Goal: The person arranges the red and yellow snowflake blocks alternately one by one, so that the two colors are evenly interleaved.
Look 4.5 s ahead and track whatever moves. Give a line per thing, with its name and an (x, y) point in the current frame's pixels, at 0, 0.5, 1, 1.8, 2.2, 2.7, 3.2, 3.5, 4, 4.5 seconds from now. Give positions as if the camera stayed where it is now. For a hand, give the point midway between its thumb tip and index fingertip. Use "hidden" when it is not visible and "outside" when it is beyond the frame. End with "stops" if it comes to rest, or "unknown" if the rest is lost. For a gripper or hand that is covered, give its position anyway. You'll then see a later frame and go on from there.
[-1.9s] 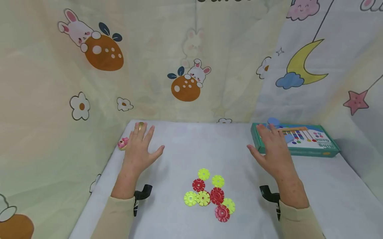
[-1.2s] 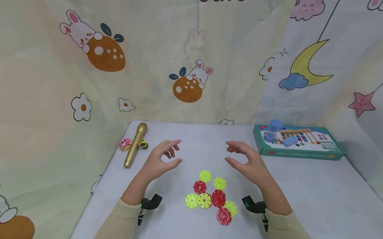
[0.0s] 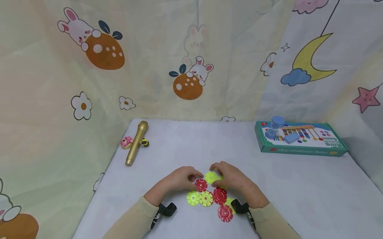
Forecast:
red snowflake block: (201, 185) (201, 186) (203, 187) (203, 188) (197, 174) (174, 155) (159, 152) (159, 156) stops
yellow snowflake block: (211, 177) (212, 178) (211, 179) (212, 179) (212, 180) (212, 180) (212, 180) (212, 180) (214, 179) (208, 167)
left hand: (202, 185) (201, 188) (202, 187) (205, 190) (200, 176) (177, 156) (161, 153) (161, 156) stops

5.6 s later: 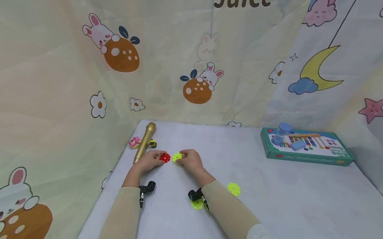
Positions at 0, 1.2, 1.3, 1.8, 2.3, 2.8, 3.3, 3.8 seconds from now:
red snowflake block: (226, 199) (226, 199) (226, 199) (226, 199) (226, 197) (218, 174) (194, 155) (187, 158)
left hand: (166, 158) (176, 158) stops
right hand: (179, 158) (180, 157) (183, 157) (213, 173) (225, 201) (219, 174) (196, 155) (190, 160)

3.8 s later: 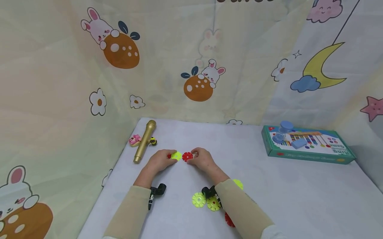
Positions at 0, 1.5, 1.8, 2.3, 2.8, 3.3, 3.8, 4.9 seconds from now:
yellow snowflake block: (238, 184) (238, 184) (237, 186) (236, 181) (219, 157) (200, 157) stops
left hand: (178, 157) (188, 157) (188, 157) (188, 158) (188, 158) (188, 158) (188, 158) (198, 158)
right hand: (191, 158) (235, 177) (237, 186) (236, 178) (220, 156) (201, 157) (202, 158) (222, 169)

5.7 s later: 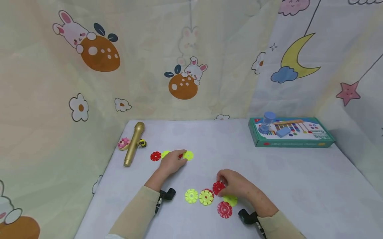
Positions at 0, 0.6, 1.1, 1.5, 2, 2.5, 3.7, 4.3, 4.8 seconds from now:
red snowflake block: (218, 188) (208, 158) (200, 154) (199, 155) (199, 156) (199, 156) (199, 156) (199, 156) (202, 154)
yellow snowflake block: (191, 195) (191, 195) (191, 195) (191, 195) (191, 195) (191, 195) (203, 171) (210, 156) (209, 156)
left hand: (188, 156) (188, 156) (188, 157) (189, 156) (200, 156) (200, 156) (200, 157) (200, 156) (208, 156)
right hand: (219, 190) (210, 158) (203, 155) (203, 156) (204, 156) (199, 181) (204, 171) (215, 155) (216, 157)

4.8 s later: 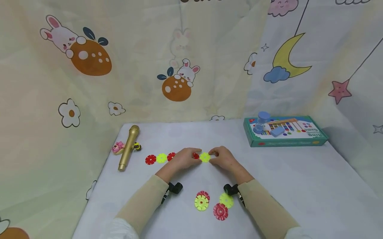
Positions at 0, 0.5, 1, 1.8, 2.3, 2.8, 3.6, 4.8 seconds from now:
red snowflake block: (203, 195) (203, 195) (203, 196) (213, 173) (218, 155) stops
yellow snowflake block: (201, 202) (201, 202) (201, 202) (201, 202) (201, 202) (201, 202) (201, 202) (198, 212)
left hand: (203, 157) (206, 158) (206, 158) (206, 158) (206, 158) (212, 157) (217, 157) (217, 157)
right hand: (211, 158) (211, 160) (203, 199) (214, 172) (222, 157) (220, 157) (202, 191) (196, 216)

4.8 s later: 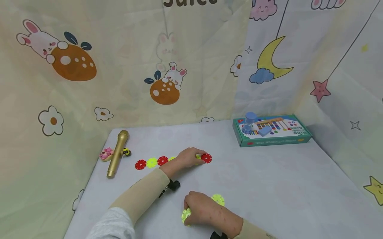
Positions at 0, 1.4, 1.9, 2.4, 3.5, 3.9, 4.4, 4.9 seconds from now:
yellow snowflake block: (187, 215) (217, 158) (217, 158) (218, 158) (218, 158) (218, 158) (218, 158) (221, 155)
red snowflake block: (212, 213) (212, 213) (212, 213) (212, 213) (229, 162) (228, 156) stops
left hand: (207, 159) (207, 158) (218, 158) (219, 159) (219, 159) (219, 159) (221, 159) (230, 158)
right hand: (187, 220) (220, 158) (223, 160) (219, 191) (231, 161) (233, 155) stops

